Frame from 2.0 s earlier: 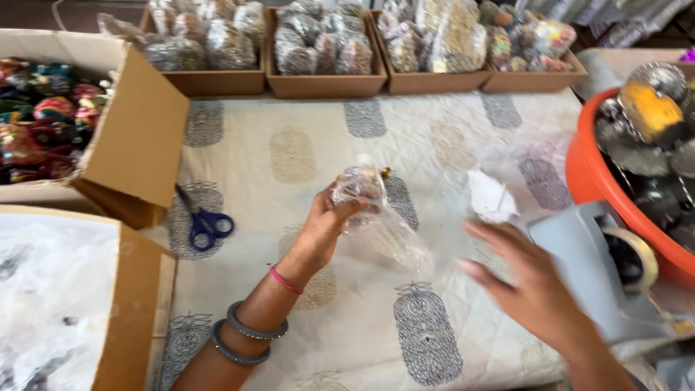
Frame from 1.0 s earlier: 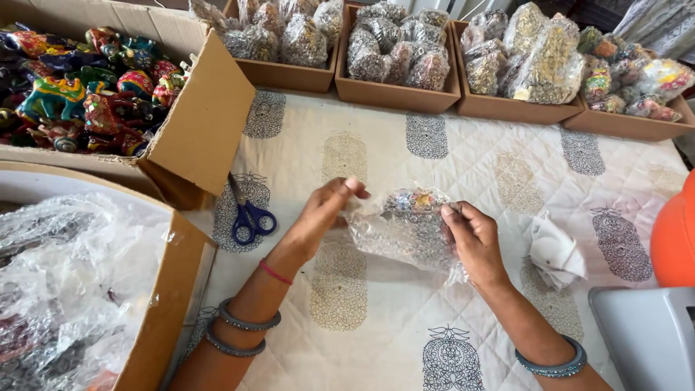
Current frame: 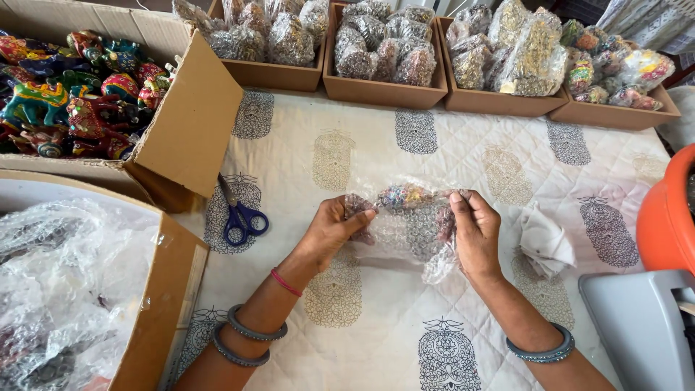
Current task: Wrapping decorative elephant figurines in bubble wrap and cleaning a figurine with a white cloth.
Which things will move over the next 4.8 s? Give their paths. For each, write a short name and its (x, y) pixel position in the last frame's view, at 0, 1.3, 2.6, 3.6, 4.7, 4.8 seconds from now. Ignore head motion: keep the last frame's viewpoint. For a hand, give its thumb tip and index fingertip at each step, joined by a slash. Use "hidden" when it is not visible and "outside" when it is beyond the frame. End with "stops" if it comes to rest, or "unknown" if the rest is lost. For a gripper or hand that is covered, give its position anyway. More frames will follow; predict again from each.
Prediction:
clear bubble wrap sheet: (404, 226) (387, 231) (401, 203) (412, 206) (406, 211) (407, 210)
left hand: (373, 216)/(372, 217) (379, 228)/(397, 216) (384, 196)/(381, 163) (397, 220)/(391, 173) (391, 221)/(384, 176) (393, 221)/(383, 176)
right hand: (455, 195)/(443, 199) (423, 224)/(429, 180) (400, 160)/(410, 148) (434, 204)/(425, 171) (430, 196)/(426, 182) (437, 194)/(433, 184)

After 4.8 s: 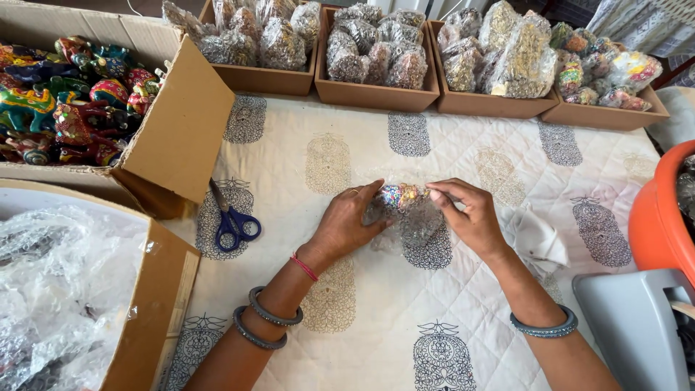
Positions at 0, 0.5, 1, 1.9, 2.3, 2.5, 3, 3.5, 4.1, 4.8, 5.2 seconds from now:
painted golden elephant figurine: (397, 197) (399, 200) (391, 199) (382, 213) (382, 213) (382, 213) (392, 210) (436, 198) (407, 210) (401, 223) (404, 224)
clear bubble wrap sheet: (403, 213) (400, 211) (399, 212) (402, 220) (397, 214) (385, 196) (372, 193) (375, 199) (371, 220) (385, 228) (403, 228)
left hand: (389, 224)/(379, 179) (387, 220)/(379, 184) (373, 189)/(377, 185) (383, 215)/(380, 201) (358, 177)/(352, 174) (355, 173)/(339, 157) (338, 190)/(333, 157) (351, 195)/(339, 179) (368, 186)/(355, 183) (380, 194)/(372, 180) (380, 193)/(376, 188)
right hand: (432, 196)/(428, 186) (415, 220)/(414, 176) (432, 199)/(428, 169) (434, 194)/(434, 176) (436, 193)/(440, 189) (411, 211)/(415, 200) (396, 224)/(402, 189) (442, 199)/(450, 188) (410, 215)/(424, 199) (402, 230)/(414, 209) (437, 209)/(438, 185)

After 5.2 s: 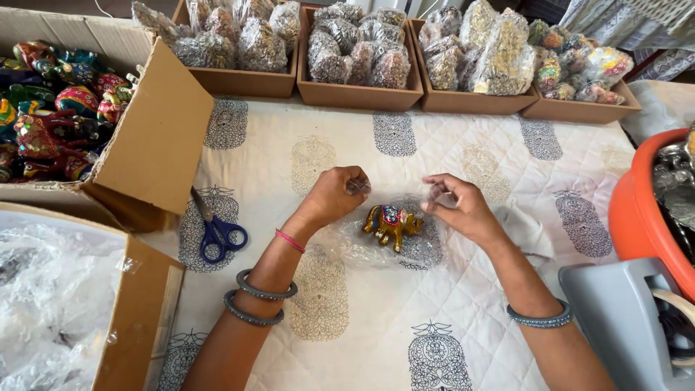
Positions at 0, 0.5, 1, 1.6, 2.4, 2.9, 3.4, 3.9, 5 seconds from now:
painted golden elephant figurine: (392, 224) (394, 228) (394, 232) (396, 228) (396, 228) (386, 224) (377, 223) (381, 228) (385, 226)
clear bubble wrap sheet: (391, 228) (408, 240) (411, 236) (395, 236) (395, 236) (382, 230) (376, 229) (394, 235) (397, 236)
left hand: (366, 194)/(362, 189) (394, 234)/(410, 187) (386, 226)/(389, 221) (383, 224)/(388, 223) (393, 214)/(392, 179) (372, 198)/(374, 185) (377, 192)/(378, 192) (371, 220)/(378, 214) (369, 239)/(381, 232)
right hand: (423, 207)/(423, 184) (428, 239)/(422, 230) (427, 235)/(429, 228) (419, 274)/(414, 245) (411, 224)/(417, 207) (389, 244)/(387, 209) (381, 237)/(378, 206) (410, 225)/(407, 214) (407, 232)/(413, 216)

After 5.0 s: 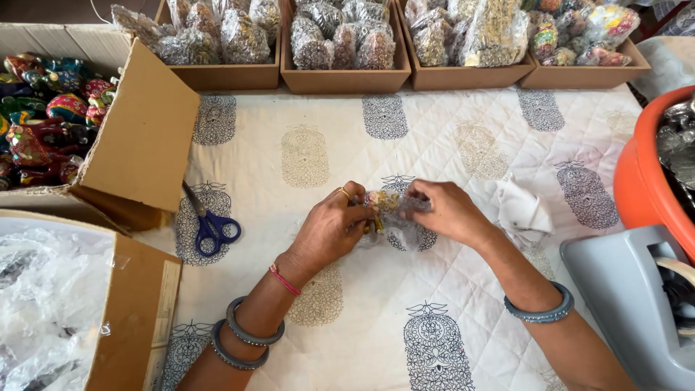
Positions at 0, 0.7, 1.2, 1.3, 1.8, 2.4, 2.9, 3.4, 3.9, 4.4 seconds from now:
painted golden elephant figurine: (379, 210) (377, 208) (378, 208) (379, 208) (375, 207) (374, 203) (364, 205) (364, 209) (373, 203) (371, 204)
clear bubble wrap sheet: (392, 218) (380, 218) (384, 216) (383, 215) (376, 215) (376, 206) (368, 208) (353, 219) (372, 205) (369, 208)
left hand: (362, 223)/(374, 216) (362, 225)/(376, 202) (361, 228)/(371, 218) (362, 229)/(372, 219) (360, 235)/(365, 223) (354, 235)/(362, 227) (351, 232)/(359, 226) (327, 235)/(324, 188) (366, 232)/(374, 219) (366, 244)/(364, 205)
right hand: (402, 214)/(409, 198) (400, 241)/(385, 221) (409, 252)/(412, 229) (403, 248)/(410, 231) (387, 225)/(381, 214) (377, 241)/(377, 230) (372, 225)/(371, 183) (373, 225)/(374, 188) (381, 222)/(378, 183) (378, 221)/(375, 186)

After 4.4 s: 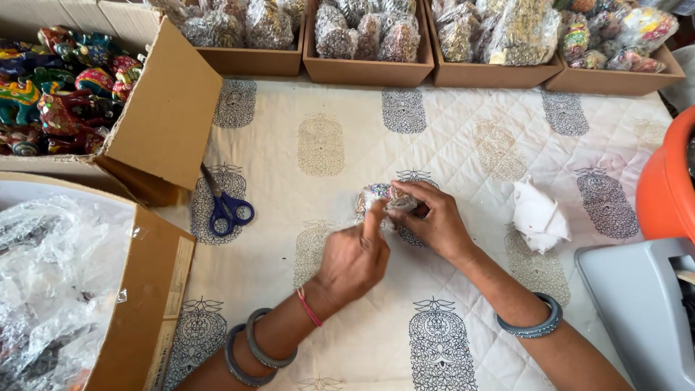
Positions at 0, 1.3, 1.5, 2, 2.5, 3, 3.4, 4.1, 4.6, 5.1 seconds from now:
painted golden elephant figurine: (386, 200) (394, 185) (393, 186) (391, 188) (391, 186) (391, 186) (386, 184) (390, 187) stops
clear bubble wrap sheet: (383, 203) (392, 191) stops
left hand: (378, 240)/(379, 200) (386, 205)/(373, 165) (384, 206)/(370, 163) (384, 202)/(373, 166) (382, 203)/(370, 168) (386, 206)/(372, 168) (379, 202)/(367, 170) (389, 206)/(371, 172) (382, 211)/(370, 168) (384, 207)/(367, 165)
right hand: (391, 217)/(391, 182) (401, 194)/(409, 158) (399, 196)/(407, 159) (391, 204)/(402, 161) (399, 207)/(394, 198) (400, 204)/(398, 195) (406, 195)/(415, 164) (397, 203)/(411, 168) (395, 200)/(407, 174) (394, 201)/(408, 175)

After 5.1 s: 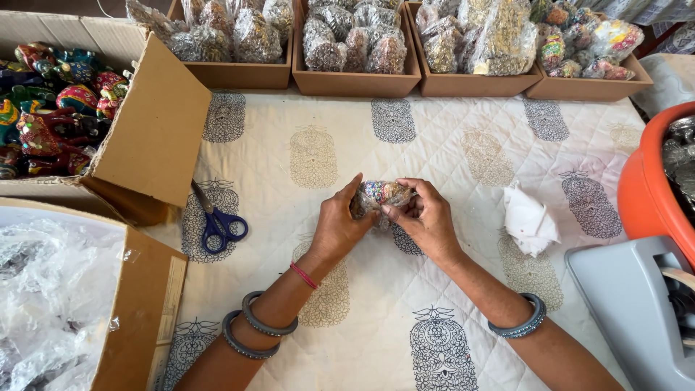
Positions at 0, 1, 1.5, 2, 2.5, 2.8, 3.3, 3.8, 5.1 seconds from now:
painted golden elephant figurine: (383, 195) (384, 196) (384, 196) (384, 196) (381, 197) (380, 200) (371, 206) (367, 208) (377, 202)
clear bubble wrap sheet: (382, 199) (382, 202) (382, 201) (381, 199) (381, 200) (381, 203) (371, 209) (367, 211) (379, 206)
left hand: (376, 215)/(358, 173) (377, 212)/(362, 176) (381, 215)/(361, 176) (386, 219)/(357, 174) (381, 214)/(358, 173) (381, 216)/(361, 179) (375, 219)/(358, 188) stops
right hand: (386, 208)/(399, 182) (390, 208)/(398, 185) (392, 207)/(398, 186) (388, 206)/(395, 187) (390, 208)/(394, 185) (450, 212)/(455, 183) outside outside/(690, 371) outside/(653, 384)

